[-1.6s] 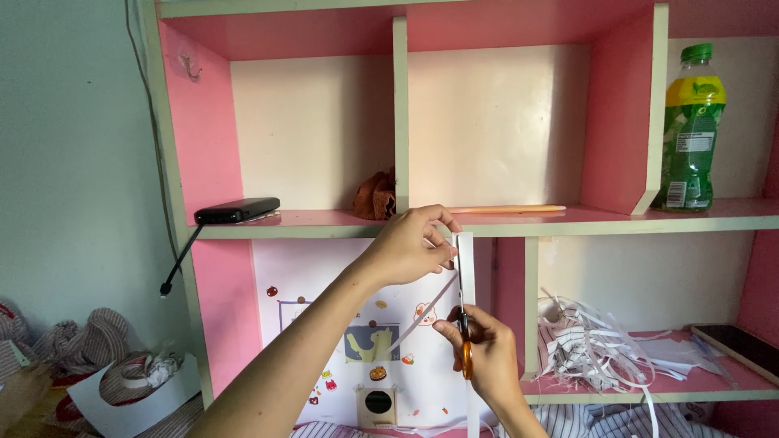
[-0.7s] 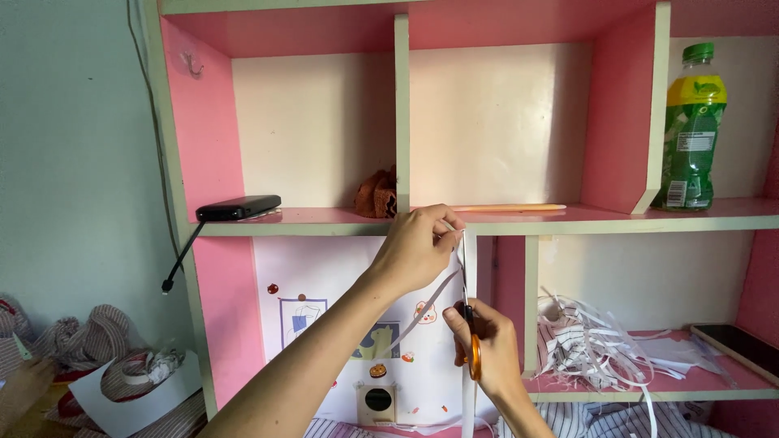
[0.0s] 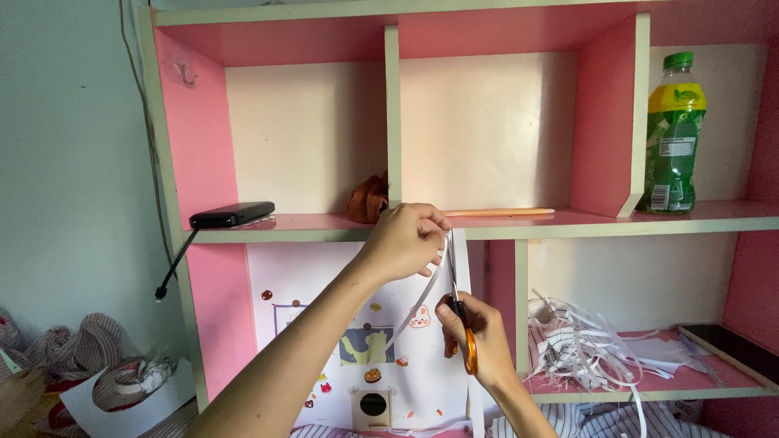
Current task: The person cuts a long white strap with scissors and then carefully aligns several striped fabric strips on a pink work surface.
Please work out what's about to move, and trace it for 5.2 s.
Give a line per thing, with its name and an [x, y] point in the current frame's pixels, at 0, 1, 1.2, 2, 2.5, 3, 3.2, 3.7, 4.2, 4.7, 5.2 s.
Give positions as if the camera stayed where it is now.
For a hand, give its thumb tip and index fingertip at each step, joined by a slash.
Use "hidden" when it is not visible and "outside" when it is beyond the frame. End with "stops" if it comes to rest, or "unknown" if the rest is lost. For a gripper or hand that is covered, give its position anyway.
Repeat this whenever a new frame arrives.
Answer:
orange-handled scissors: [456, 304] [451, 274] [452, 271] [450, 264] [450, 259] [448, 256] [449, 256] [453, 267] [439, 334] outside outside
narrow white tape strip: [399, 332] [398, 336] [399, 332] [400, 329] [397, 329] [402, 328] [401, 328] [398, 346] [395, 365] hidden hidden
left hand: [434, 236]/[450, 236] [439, 237]/[446, 226] [436, 232]/[449, 220] [437, 232]/[445, 215] [437, 230]/[435, 199] [443, 225]/[435, 196] [457, 232]/[430, 198] [460, 237]/[429, 194] [422, 252]/[390, 221] [397, 398]/[394, 406] outside
right hand: [438, 306]/[442, 324] [433, 277]/[436, 292] [434, 273]/[431, 282] [430, 268]/[430, 280] [429, 266]/[431, 281] [426, 268]/[431, 274] [425, 268]/[430, 271] [426, 274]/[429, 275] [417, 361]/[428, 345] outside outside

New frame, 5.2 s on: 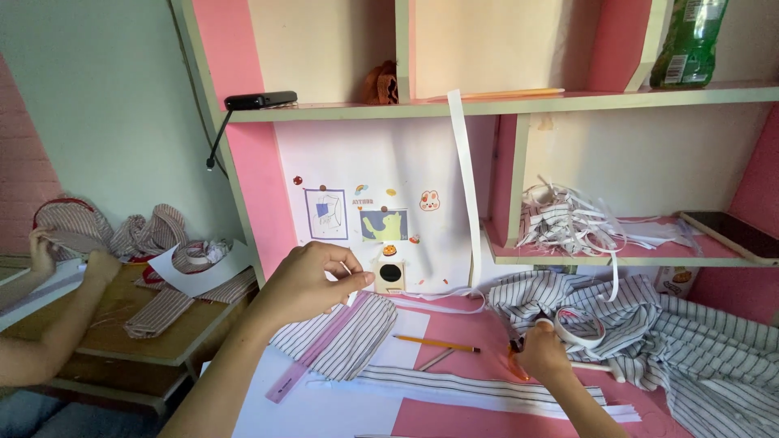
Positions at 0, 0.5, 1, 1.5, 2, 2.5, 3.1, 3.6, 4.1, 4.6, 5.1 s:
narrow white tape strip: hidden hidden [412, 371] [441, 362] [507, 378] [505, 391] [491, 411] [494, 423] [495, 424] [494, 423] [489, 437]
left hand: [371, 276]/[359, 293] [378, 318]/[338, 319] [415, 232]/[410, 232] [373, 227]/[367, 233] [391, 314]/[385, 312] [382, 372]/[381, 366] [364, 410]/[361, 407] [377, 426]/[370, 413] [366, 428]/[358, 426] [369, 427]/[361, 432] [368, 431]/[362, 430]
right hand: [521, 355]/[528, 353] [515, 352]/[529, 361] [470, 391]/[427, 377] outside/[512, 428] outside/[619, 437] [656, 436]/[641, 434] [643, 429]/[640, 419] [619, 437]/outside [626, 424]/[637, 429] [622, 421]/[637, 429] [606, 437]/outside

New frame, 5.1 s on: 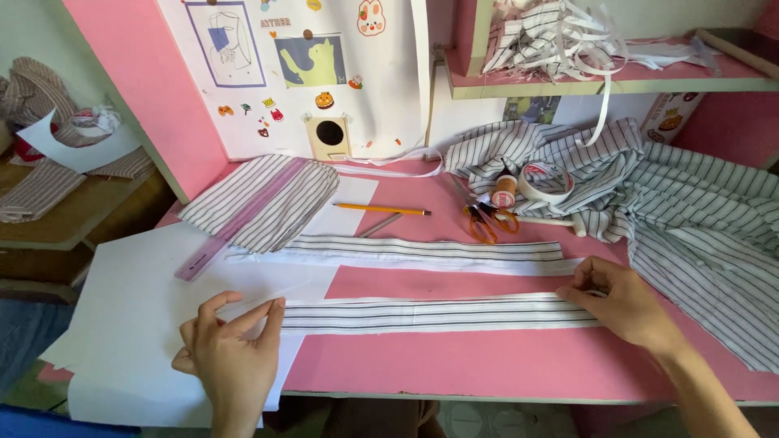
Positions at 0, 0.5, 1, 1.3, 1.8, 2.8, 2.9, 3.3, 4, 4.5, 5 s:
narrow white tape strip: [428, 302] [423, 300] [438, 290] [450, 286] [445, 297] [443, 298] [443, 298] [442, 298] stops
left hand: [281, 305]/[274, 305] [283, 302]/[274, 303] [279, 292]/[266, 290] [295, 287]/[285, 281] [298, 298]/[286, 300] [298, 306]/[287, 305] [298, 306]/[287, 304] [296, 304]/[286, 301] [294, 306]/[284, 304] [292, 309]/[282, 305] [286, 306]/[277, 306]
right hand: [560, 292]/[575, 293] [556, 295]/[578, 289] [596, 293]/[588, 280] [605, 293]/[601, 273] [590, 295]/[600, 284] [585, 297]/[596, 278] [584, 296]/[598, 278] [579, 297]/[601, 284] [577, 302]/[615, 276] [586, 299]/[635, 279] [595, 315]/[560, 298]

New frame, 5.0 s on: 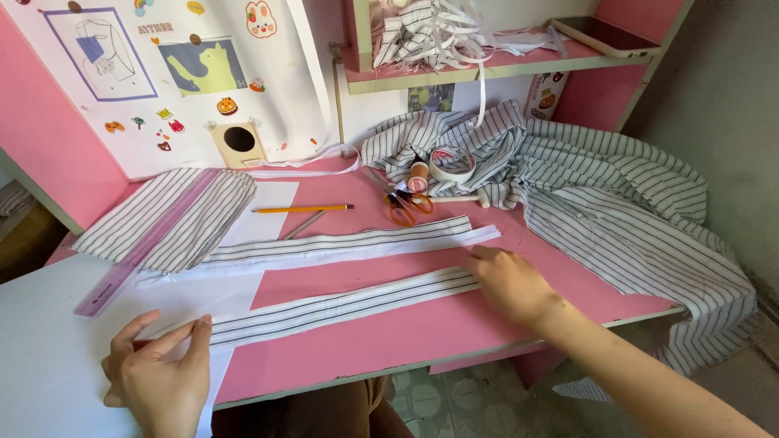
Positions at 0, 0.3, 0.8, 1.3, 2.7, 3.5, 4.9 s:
narrow white tape strip: [359, 288] [359, 290] [356, 297] [350, 306] [356, 312] [354, 316] [351, 322]
striped fabric strip: [355, 303] [355, 304] [352, 329] [353, 328] [357, 325] [356, 328] [352, 334]
left hand: [204, 321]/[194, 323] [203, 321]/[191, 321] [196, 323]/[182, 320] [195, 340]/[178, 351] [204, 363]/[185, 364] [204, 376]/[188, 374] [198, 386]/[184, 383]
right hand: [498, 276]/[469, 267] [496, 285]/[465, 261] [488, 289]/[457, 270] [472, 288]/[452, 267] [459, 289]/[440, 277] [437, 304]/[417, 281] [408, 328]/[386, 299]

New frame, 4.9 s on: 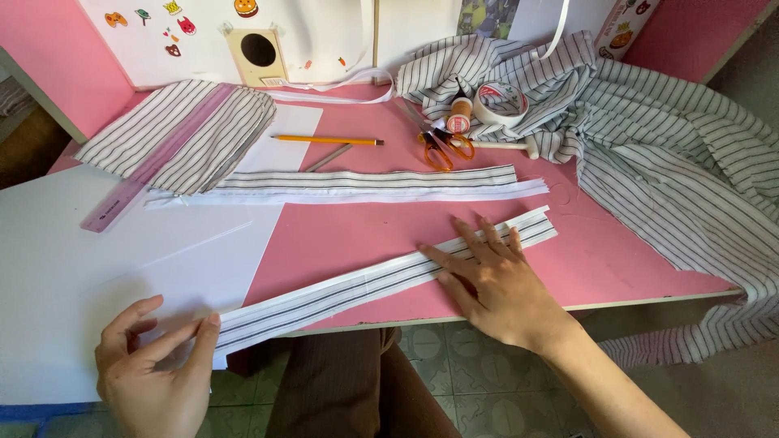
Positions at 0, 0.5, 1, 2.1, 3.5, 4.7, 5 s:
narrow white tape strip: [380, 266] [384, 263] [408, 255] [396, 256] stops
striped fabric strip: [381, 280] [384, 278] [408, 270] [396, 266] stops
left hand: [211, 316]/[195, 312] [210, 316]/[197, 307] [236, 257]/[231, 251] [227, 265]/[237, 275] [230, 269]/[235, 290] [232, 267]/[236, 276] [231, 265]/[233, 279]
right hand: [443, 279]/[420, 245] [432, 274]/[423, 254] [468, 263]/[469, 245] [381, 324]/[401, 259] [332, 339]/[367, 246] [315, 355]/[330, 253] [282, 359]/[330, 247]

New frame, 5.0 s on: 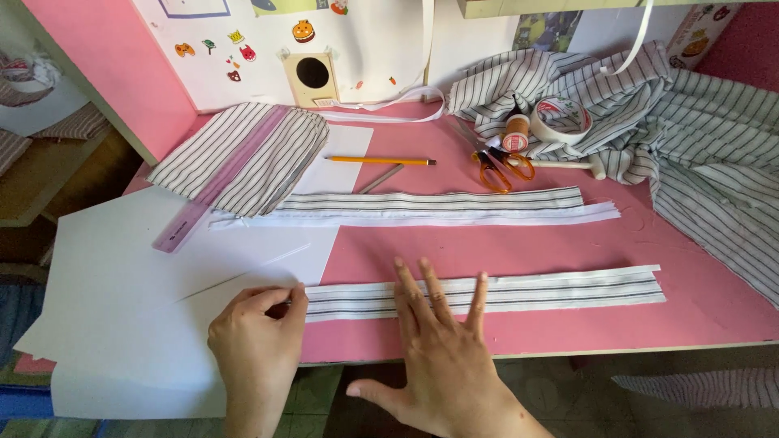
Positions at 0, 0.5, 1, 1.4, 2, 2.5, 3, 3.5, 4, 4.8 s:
narrow white tape strip: [460, 281] [457, 274] [460, 276] [463, 278] [469, 286] [480, 301] [522, 273] stops
striped fabric strip: [460, 296] [460, 296] [460, 296] [460, 296] [460, 296] [461, 296] [472, 282] [471, 274] stops
left hand: [294, 290]/[296, 303] [294, 285]/[295, 296] [285, 275]/[276, 322] [246, 282]/[254, 284] [284, 295]/[297, 283] [315, 329]/[303, 313] [374, 285]/[361, 252] [439, 304]/[424, 252] [437, 307]/[419, 254] [560, 280]/[540, 223]
right hand: [345, 391]/[396, 278] [286, 385]/[345, 279] [288, 391]/[331, 280] [287, 396]/[322, 281] [281, 415]/[295, 281] [456, 344]/[466, 262] [494, 334]/[514, 256] [499, 311]/[514, 246] [588, 282]/[594, 238] [622, 273]/[647, 242]

